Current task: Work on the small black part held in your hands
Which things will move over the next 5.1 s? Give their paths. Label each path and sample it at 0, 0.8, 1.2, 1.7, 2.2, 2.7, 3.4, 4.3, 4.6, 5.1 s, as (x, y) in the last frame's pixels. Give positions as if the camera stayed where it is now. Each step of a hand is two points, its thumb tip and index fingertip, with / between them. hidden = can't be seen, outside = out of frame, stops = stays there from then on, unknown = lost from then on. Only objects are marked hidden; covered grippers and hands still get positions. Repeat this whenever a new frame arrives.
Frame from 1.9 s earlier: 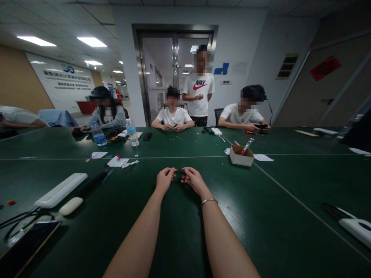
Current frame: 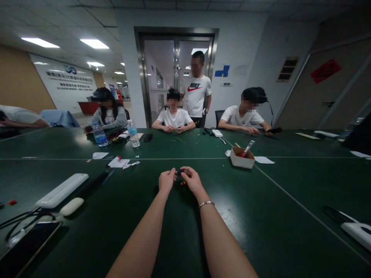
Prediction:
left hand: (174, 168)/(176, 178) (178, 171)/(179, 172) (178, 171)/(178, 170) (177, 171)/(178, 170) (177, 171)/(178, 171) (176, 171)/(178, 171) (179, 175)/(179, 171) (176, 170)/(177, 170) stops

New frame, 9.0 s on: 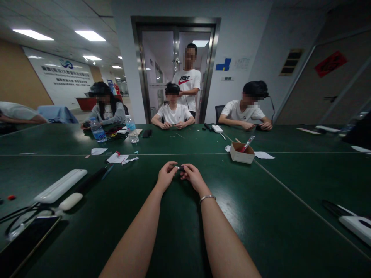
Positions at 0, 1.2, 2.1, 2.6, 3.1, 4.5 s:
left hand: (177, 168)/(178, 164) (178, 167)/(178, 168) (177, 167)/(177, 169) (177, 167)/(177, 170) stops

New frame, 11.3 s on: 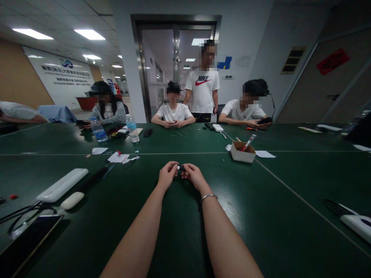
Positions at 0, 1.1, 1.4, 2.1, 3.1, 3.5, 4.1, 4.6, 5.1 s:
left hand: (178, 166)/(179, 165) (179, 167)/(179, 166) (178, 166)/(178, 165) (178, 167)/(179, 166) (178, 165)/(177, 171) stops

